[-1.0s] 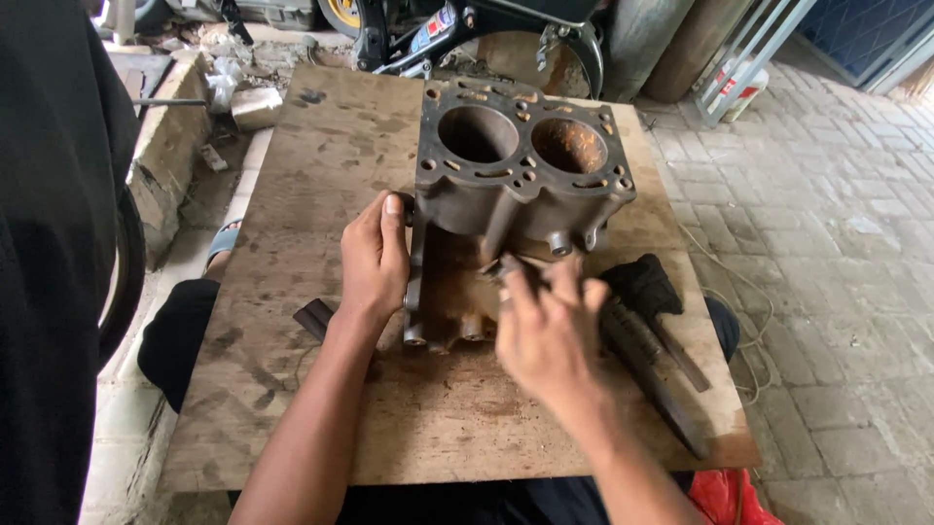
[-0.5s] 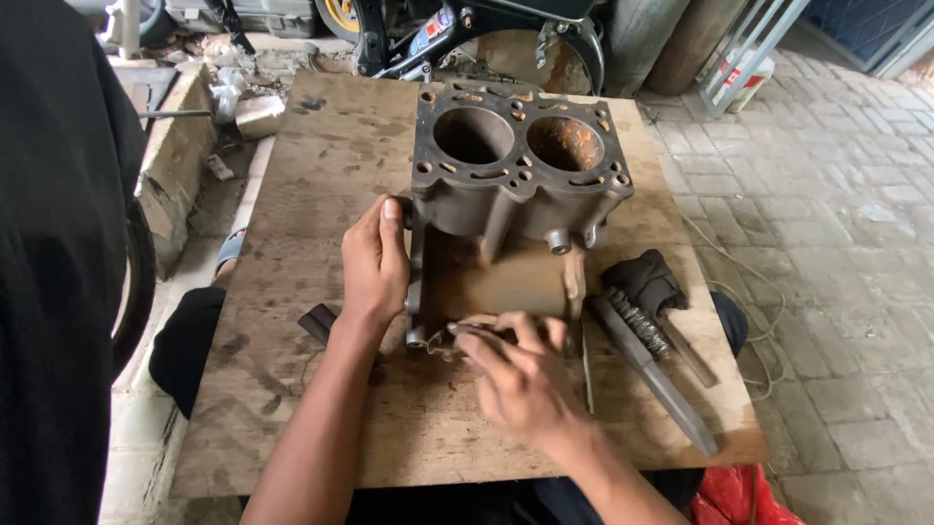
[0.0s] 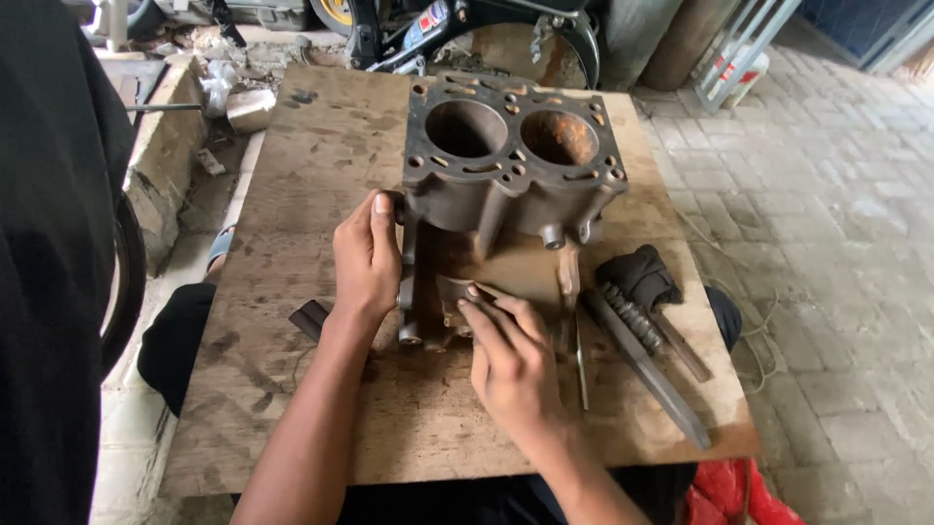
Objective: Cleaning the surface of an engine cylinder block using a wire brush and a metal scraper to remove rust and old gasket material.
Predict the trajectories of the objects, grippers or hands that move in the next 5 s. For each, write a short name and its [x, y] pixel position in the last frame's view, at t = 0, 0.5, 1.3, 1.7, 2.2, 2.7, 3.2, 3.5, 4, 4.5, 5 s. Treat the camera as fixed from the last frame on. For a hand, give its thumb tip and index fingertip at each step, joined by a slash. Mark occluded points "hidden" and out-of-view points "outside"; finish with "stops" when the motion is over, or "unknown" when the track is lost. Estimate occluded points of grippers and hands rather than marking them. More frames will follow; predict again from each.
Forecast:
small wire brush: [476, 296] [499, 284] [494, 290] [495, 287] [526, 295] [527, 290] [543, 275] [536, 278] [561, 287] [544, 282] [532, 280]
left hand: [369, 198]/[402, 224] [369, 198]/[401, 222] [373, 202]/[404, 222] [372, 200]/[404, 221] [371, 203]/[401, 224] [379, 199]/[388, 241] [378, 202]/[386, 242] [379, 203]/[384, 243] [376, 204]/[407, 222] [380, 203]/[408, 225] [380, 202]/[405, 229]
right hand: [487, 322]/[459, 307] [503, 315]/[492, 295] [493, 307]/[490, 293] [510, 306]/[505, 290] [515, 308]/[513, 298] [531, 310]/[530, 291] [547, 304]/[534, 275] [542, 308]/[532, 274] [552, 308]/[545, 285] [546, 296]/[545, 279] [523, 305]/[507, 280]

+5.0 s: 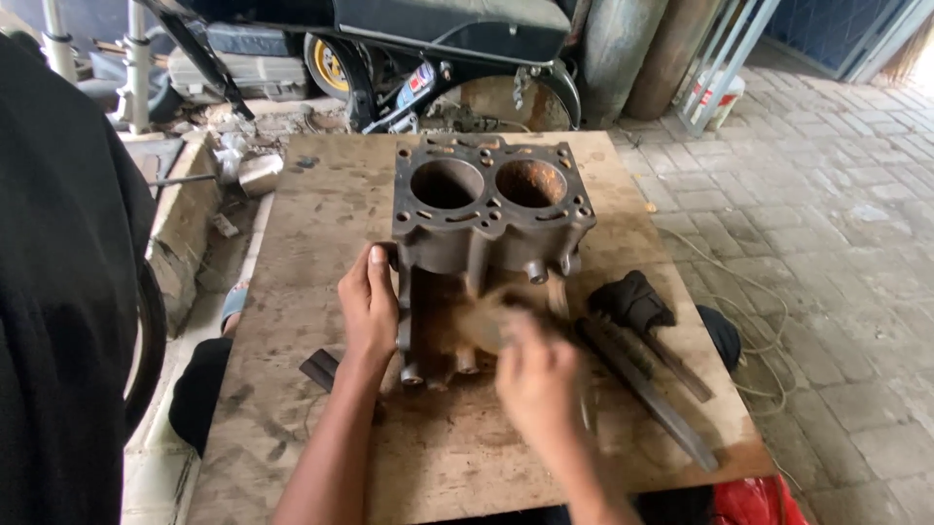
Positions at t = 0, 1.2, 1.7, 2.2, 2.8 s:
small wire brush: [518, 309] [537, 303] [570, 313] [549, 318] [433, 351]
left hand: [373, 250]/[399, 272] [370, 249]/[397, 272] [373, 250]/[381, 287] [380, 249]/[384, 286] [374, 249]/[387, 281]
right hand: [512, 334]/[495, 310] [536, 334]/[520, 298] [590, 337]/[583, 301] [555, 343]/[554, 311] [403, 399]/[439, 328]

